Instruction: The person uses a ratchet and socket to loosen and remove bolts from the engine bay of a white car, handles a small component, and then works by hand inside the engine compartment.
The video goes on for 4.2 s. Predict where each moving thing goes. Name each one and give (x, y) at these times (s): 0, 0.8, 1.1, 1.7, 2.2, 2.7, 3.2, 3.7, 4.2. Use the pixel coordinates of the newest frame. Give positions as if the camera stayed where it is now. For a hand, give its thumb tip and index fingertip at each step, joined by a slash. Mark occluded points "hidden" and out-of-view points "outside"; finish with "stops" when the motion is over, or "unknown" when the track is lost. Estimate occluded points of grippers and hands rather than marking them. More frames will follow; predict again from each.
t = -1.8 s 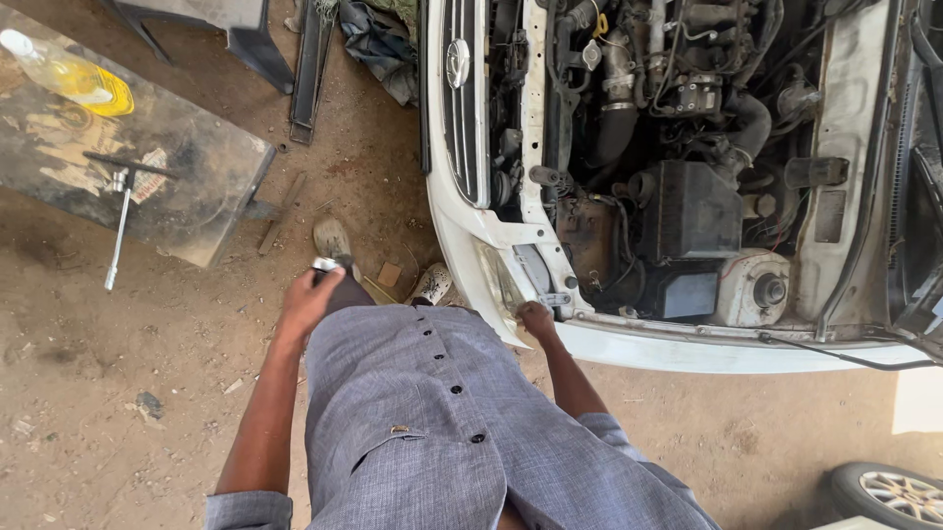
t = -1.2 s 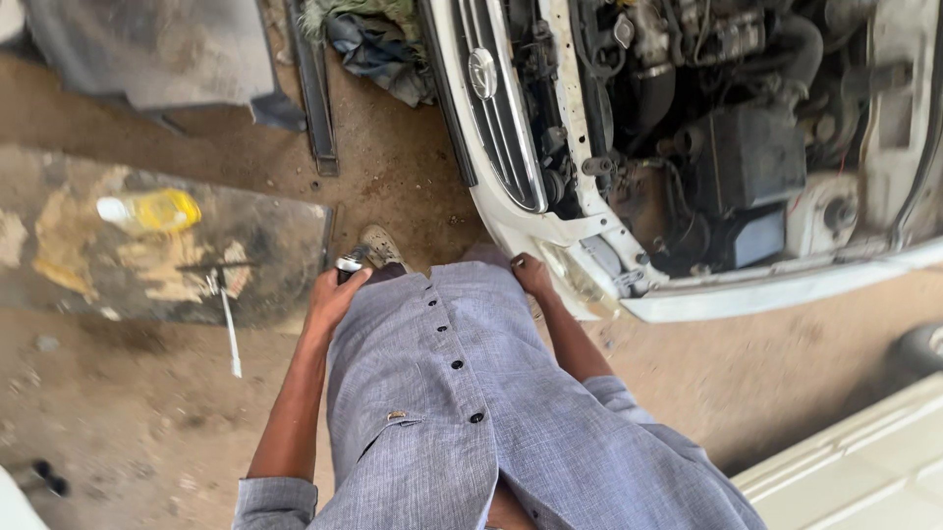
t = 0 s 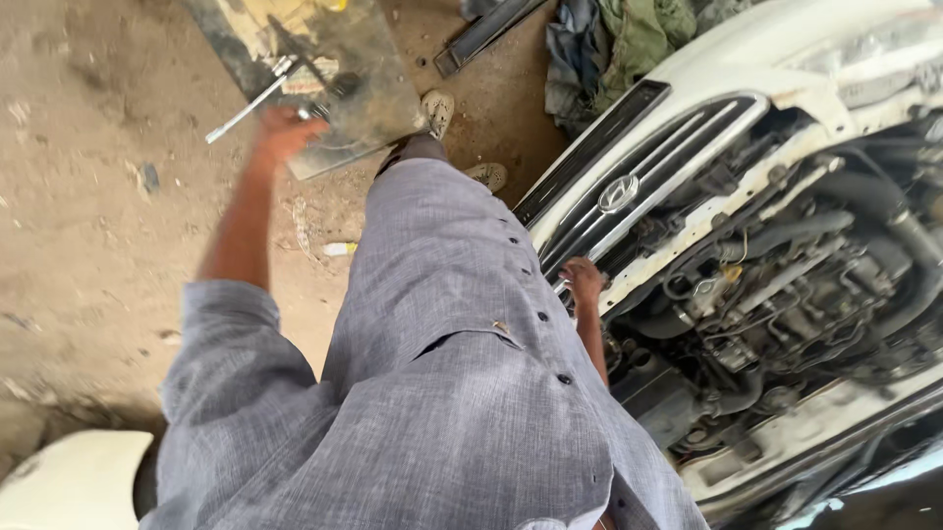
T-handle socket wrench: (277, 84) (277, 84) (277, 84) (273, 18) (251, 111) (279, 101) (284, 102) (328, 94) (436, 32)
chrome ratchet with extension and socket: (306, 115) hidden hidden outside stops
right hand: (572, 259)/(570, 256) (558, 273)/(557, 270) (548, 254)/(549, 253) (527, 243)/(530, 243) (528, 229)/(526, 229) (521, 235)/(519, 233) (523, 234)/(521, 232) (502, 239)/(502, 239) (461, 229)/(462, 229)

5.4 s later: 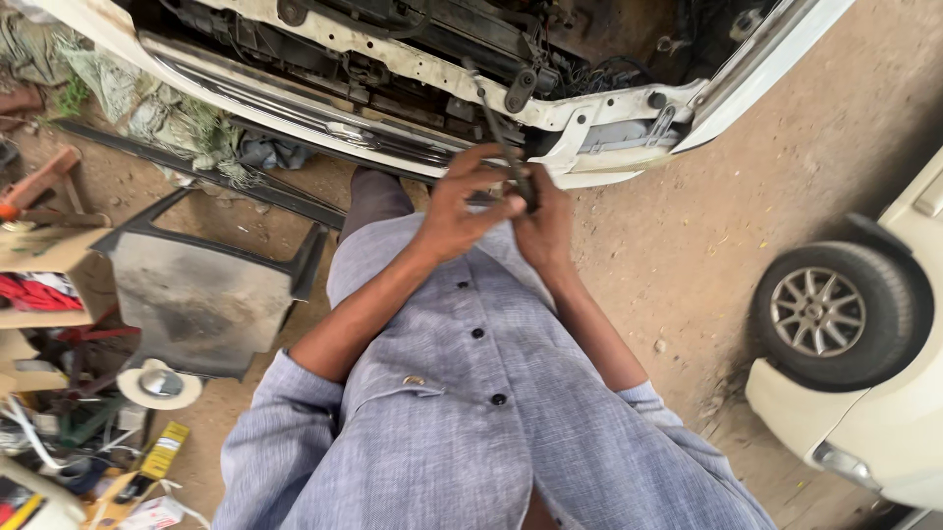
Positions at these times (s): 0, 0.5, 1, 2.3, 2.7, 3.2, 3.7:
T-handle socket wrench: (507, 153) (540, 142) (537, 31) outside outside outside outside
left hand: (519, 207)/(521, 178) (550, 190)/(561, 159) (410, 103)/(411, 90) (370, 175)/(370, 169) (372, 179)/(370, 172) stops
right hand: (511, 191)/(514, 181) (547, 173)/(548, 164) (530, 34)/(525, 22) outside outside outside outside

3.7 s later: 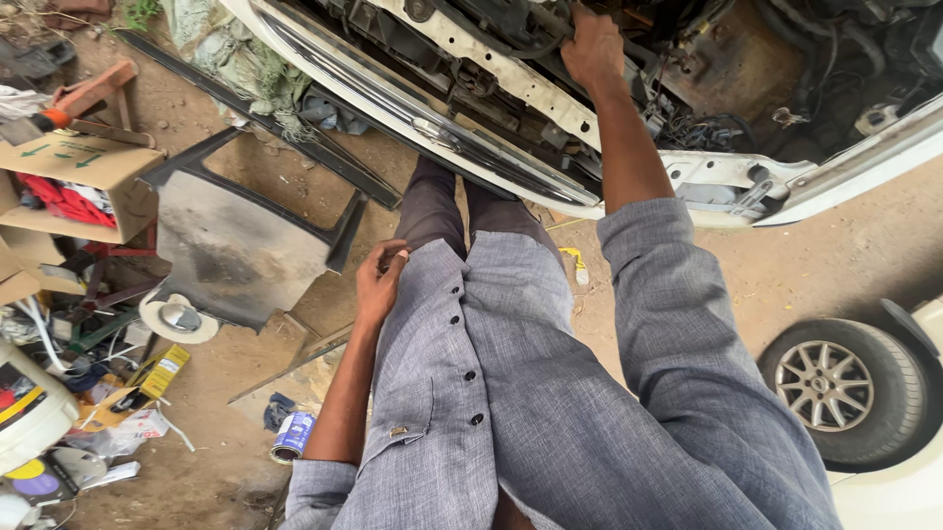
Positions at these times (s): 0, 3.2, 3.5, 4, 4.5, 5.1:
T-handle socket wrench: (581, 12) (571, 9) (568, 14) (570, 37) (567, 38) (562, 17)
right hand: (570, 40)/(573, 6) (560, 23)/(580, 8) (565, 51)/(593, 20) (551, 61)/(573, 73) (549, 62)/(571, 70) (561, 51)/(588, 25)

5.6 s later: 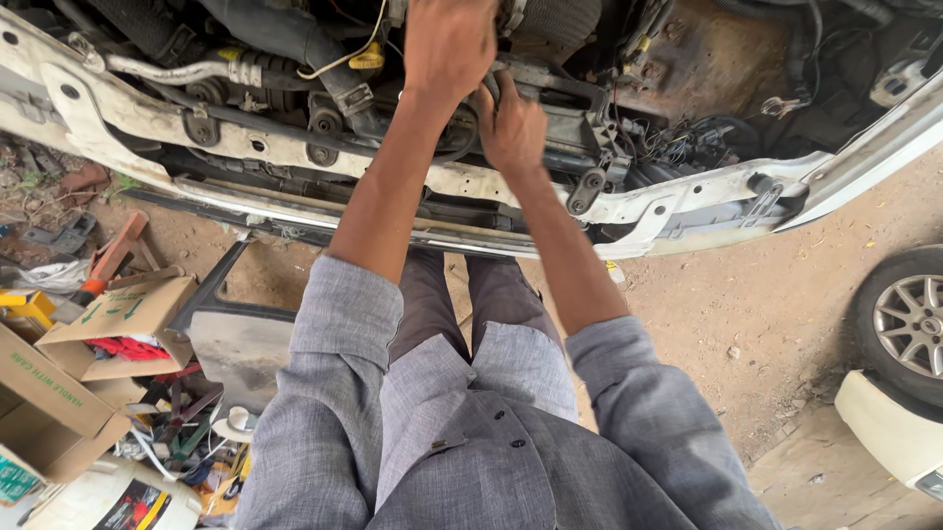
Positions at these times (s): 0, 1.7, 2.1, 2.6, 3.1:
T-handle socket wrench: (491, 81) (498, 71) (499, 56) (486, 56) (505, 60)
left hand: (476, 13)/(480, 4) (480, 12)/outside (469, 27)/(471, 20) (453, 24)/(455, 27) outside
right hand: (477, 87)/(495, 79) (492, 78)/(509, 59) (514, 71)/(518, 23) (519, 62)/(501, 25) (489, 58)/(500, 36)

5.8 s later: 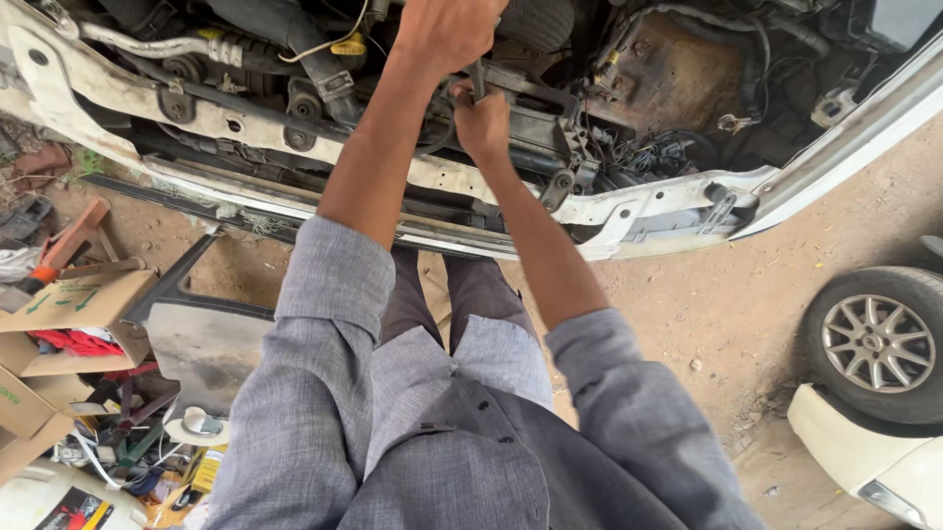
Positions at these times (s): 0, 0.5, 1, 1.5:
T-handle socket wrench: (476, 74) (476, 78) (471, 69) (495, 67)
right hand: (467, 85)/(470, 82) (511, 67)/(507, 43) (512, 38)/(508, 23) (496, 90)/(505, 71)

